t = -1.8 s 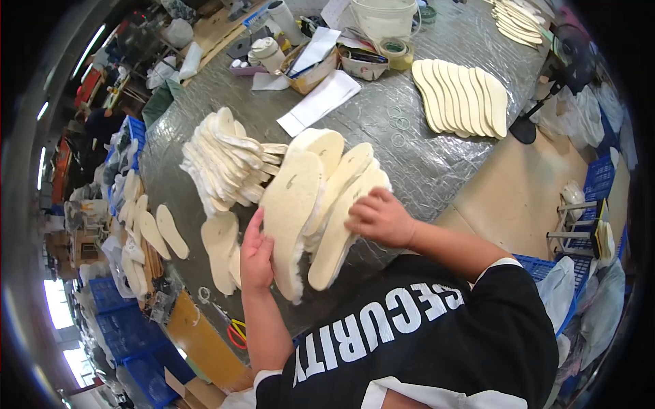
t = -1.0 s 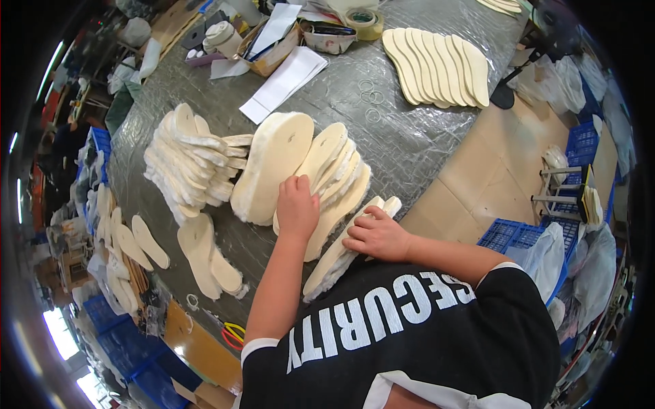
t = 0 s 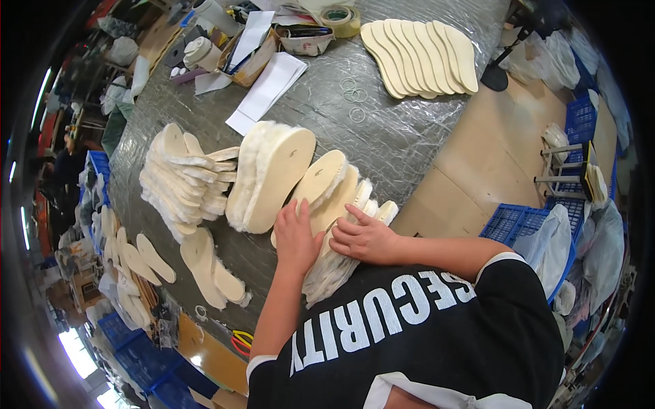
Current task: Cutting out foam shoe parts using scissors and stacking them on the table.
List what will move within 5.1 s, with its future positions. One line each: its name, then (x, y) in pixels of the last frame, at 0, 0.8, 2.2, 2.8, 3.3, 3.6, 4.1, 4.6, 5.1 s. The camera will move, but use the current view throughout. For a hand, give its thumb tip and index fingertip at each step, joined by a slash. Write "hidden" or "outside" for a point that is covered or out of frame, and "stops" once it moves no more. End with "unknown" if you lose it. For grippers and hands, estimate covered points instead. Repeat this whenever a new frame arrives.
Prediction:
large bundle of fleece-lined insoles: (338, 245) (334, 230) (331, 229) (326, 222) (325, 219) (324, 219) (323, 217) (327, 218) (317, 211)
stack of cream fleece insoles: (270, 176) (270, 176) (294, 190) hidden hidden hidden hidden hidden hidden
fluffy white insole: hidden hidden (256, 177) (256, 177) (294, 187) (294, 197) hidden hidden hidden
thin rubber band: hidden hidden hidden hidden hidden hidden hidden (341, 125) (269, 160)
left hand: (320, 231)/(305, 206) (319, 243)/(318, 222) (297, 216)/(286, 200) (302, 236)/(304, 214) (294, 214)/(283, 202) (291, 222)/(289, 207) (298, 226)/(295, 214) (342, 133)/(341, 129) (266, 156)/(265, 153)
right hand: (347, 248)/(337, 241) (340, 237)/(314, 224) (338, 235)/(322, 224) (330, 232)/(305, 225) (333, 234)/(306, 224) (334, 234)/(306, 223) (323, 230)/(296, 214) (317, 230)/(307, 219) (327, 221)/(308, 203)

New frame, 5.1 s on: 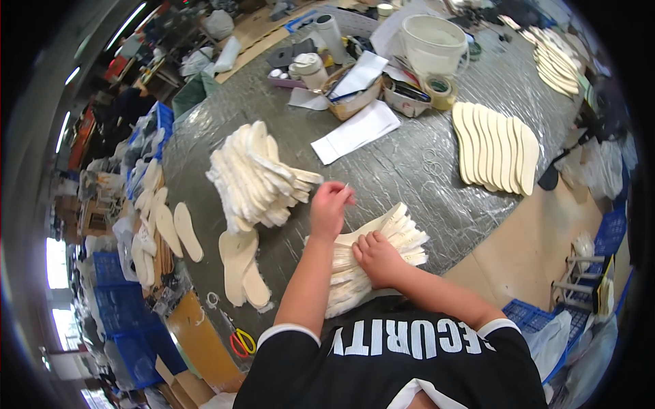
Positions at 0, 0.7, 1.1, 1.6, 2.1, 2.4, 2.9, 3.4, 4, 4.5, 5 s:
large bundle of fleece-lined insoles: (366, 256) (367, 266) (373, 266) (373, 266) (366, 253) (357, 248) (362, 235) (358, 254) (266, 223) (253, 151) (257, 152)
thin rubber band: (346, 196) hidden hidden (312, 289) (357, 251) (350, 248) hidden hidden hidden hidden hidden
left hand: (345, 192)/(344, 189) (354, 268)/(342, 244) (362, 282)/(361, 250) (308, 305)/(312, 307) (348, 348)/(342, 340) (397, 312)/(386, 299) (334, 266)/(338, 247) (355, 277)/(356, 267) (255, 254)/(241, 235) (233, 195)/(239, 186) (269, 283)/(244, 270)
right hand: (371, 267)/(362, 246) (386, 279)/(354, 256) (387, 277)/(357, 253) (382, 272)/(357, 251) (373, 264)/(350, 236) (368, 263)/(341, 235) (382, 254)/(355, 224) (369, 262)/(354, 220) (280, 228)/(277, 180) (265, 153)/(266, 124) (281, 172)/(281, 154)

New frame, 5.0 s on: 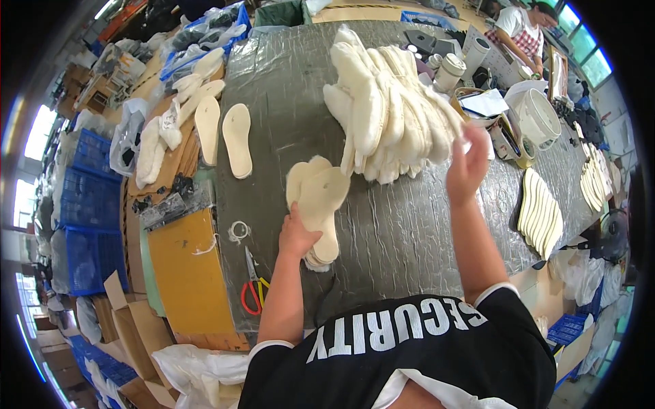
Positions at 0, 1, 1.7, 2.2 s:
small stack of cream insoles: (316, 210) (329, 248) (342, 260) (335, 266)
left hand: (319, 235)/(291, 208) (317, 269)/(323, 250) (325, 270)/(324, 250) (257, 175)/(243, 165)
right hand: (453, 141)/(464, 129) (364, 258)/(347, 243) (343, 261)/(341, 256) (346, 266)/(343, 261)

